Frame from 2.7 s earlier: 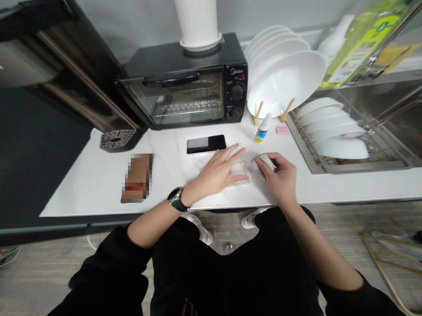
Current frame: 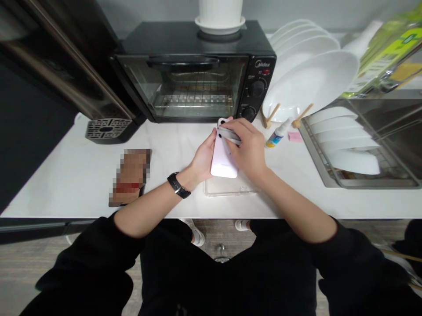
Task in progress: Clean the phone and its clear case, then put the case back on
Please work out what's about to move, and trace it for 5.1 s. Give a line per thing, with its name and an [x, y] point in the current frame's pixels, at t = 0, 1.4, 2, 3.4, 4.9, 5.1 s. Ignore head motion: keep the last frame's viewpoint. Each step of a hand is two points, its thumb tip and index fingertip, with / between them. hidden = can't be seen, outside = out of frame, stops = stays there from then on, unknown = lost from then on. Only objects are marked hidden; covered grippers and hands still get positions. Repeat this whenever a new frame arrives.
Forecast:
pink smartphone: hidden hidden [226, 149] [235, 161] hidden [220, 141]
small grey cleaning cloth: [228, 135] [216, 153] [238, 138] [245, 132] [229, 144] [218, 160]
right hand: [229, 137]/[216, 130] [217, 151]/[208, 149] [241, 139]/[228, 136] [245, 134]/[235, 128] [231, 145]/[220, 140] [215, 160]/[208, 159]

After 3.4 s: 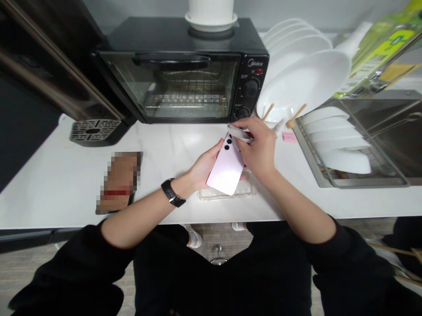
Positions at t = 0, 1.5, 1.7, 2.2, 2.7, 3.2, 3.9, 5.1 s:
pink smartphone: [229, 163] hidden [214, 142] [216, 145] [223, 157] [207, 136] [222, 151] [221, 149]
small grey cleaning cloth: [239, 133] [223, 146] [211, 162] [228, 141] [223, 146] [222, 148] [214, 156] [214, 157]
right hand: [239, 135]/[228, 130] [225, 146]/[214, 142] [208, 163]/[201, 162] [233, 141]/[221, 139] [223, 145]/[213, 143] [225, 147]/[213, 146] [215, 154]/[205, 155] [211, 157]/[203, 155]

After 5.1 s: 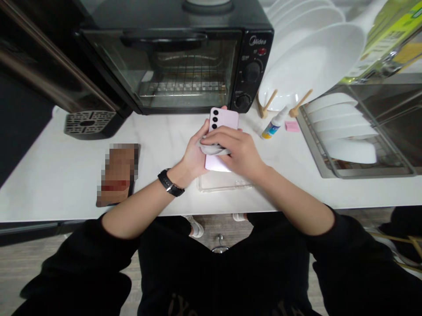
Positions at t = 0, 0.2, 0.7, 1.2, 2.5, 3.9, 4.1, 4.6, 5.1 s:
pink smartphone: [221, 140] [208, 131] [225, 153] [220, 139] [221, 141] [219, 138] [202, 127] [224, 149] [218, 138]
small grey cleaning cloth: [214, 148] [211, 162] [234, 125] [214, 145] [214, 142] [209, 145] [207, 160] [234, 124] [210, 148]
left hand: [211, 120]/[227, 111] [192, 111]/[210, 106] [219, 126]/[238, 127] [212, 119]/[227, 110] [213, 122]/[226, 110] [207, 119]/[222, 107] [186, 109]/[203, 97] [219, 122]/[238, 120] [208, 117]/[222, 107]
right hand: [210, 148]/[201, 146] [214, 157]/[201, 166] [240, 129]/[224, 122] [213, 145]/[203, 144] [210, 142]/[205, 141] [211, 143]/[200, 141] [212, 156]/[196, 162] [238, 127]/[225, 119] [208, 147]/[200, 147]

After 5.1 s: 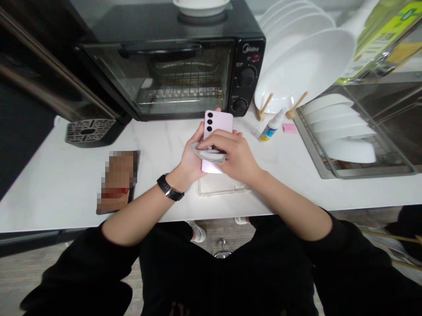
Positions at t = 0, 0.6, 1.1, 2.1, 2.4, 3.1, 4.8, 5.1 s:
pink smartphone: [216, 142] [217, 147] [224, 162] [224, 156] [220, 150] [212, 138] [212, 149] [216, 151]
small grey cleaning cloth: [208, 153] [230, 135] [222, 140] [233, 132] [218, 140] [222, 138] [215, 148] [236, 121]
left hand: [206, 122]/[219, 111] [211, 123]/[230, 118] [226, 143]/[242, 141] [219, 130]/[240, 130] unknown
right hand: [207, 152]/[199, 152] [233, 131]/[221, 130] [219, 136]/[210, 135] [235, 129]/[221, 124] [228, 146]/[207, 135] [226, 140]/[214, 143] [226, 144]/[206, 147] [240, 124]/[226, 119]

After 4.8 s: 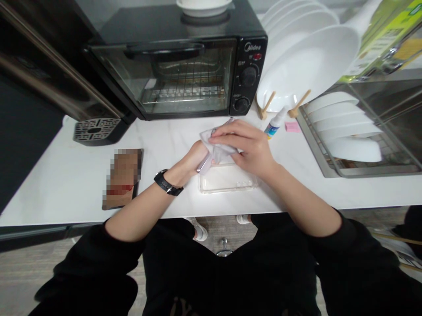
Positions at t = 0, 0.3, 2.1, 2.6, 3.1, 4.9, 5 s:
small grey cleaning cloth: [216, 146] [238, 120] [235, 124] [206, 170] [217, 145] [216, 151] [210, 169]
left hand: [224, 137]/[225, 139] [227, 131]/[235, 130] [225, 130]/[232, 128] [220, 129]/[228, 120] [221, 134]/[232, 125] unknown
right hand: [228, 142]/[208, 145] [242, 123]/[228, 117] [242, 126]/[227, 120] [211, 164]/[197, 175] [229, 141]/[208, 143] [228, 147]/[206, 149] [220, 158]/[198, 169]

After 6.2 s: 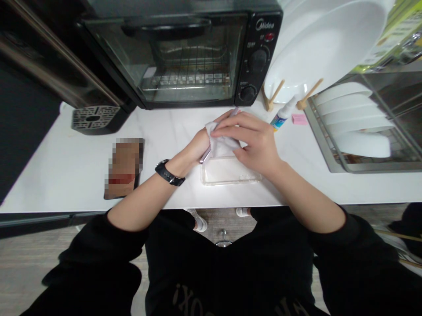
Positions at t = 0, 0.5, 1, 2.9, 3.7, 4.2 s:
small grey cleaning cloth: [222, 141] [205, 180] [229, 130] [223, 138] [232, 128] [241, 123]
right hand: [230, 136]/[210, 138] [203, 175]/[194, 181] [235, 129]/[217, 126] [230, 137]/[215, 133] [235, 132]/[220, 124] [250, 123]/[231, 115]

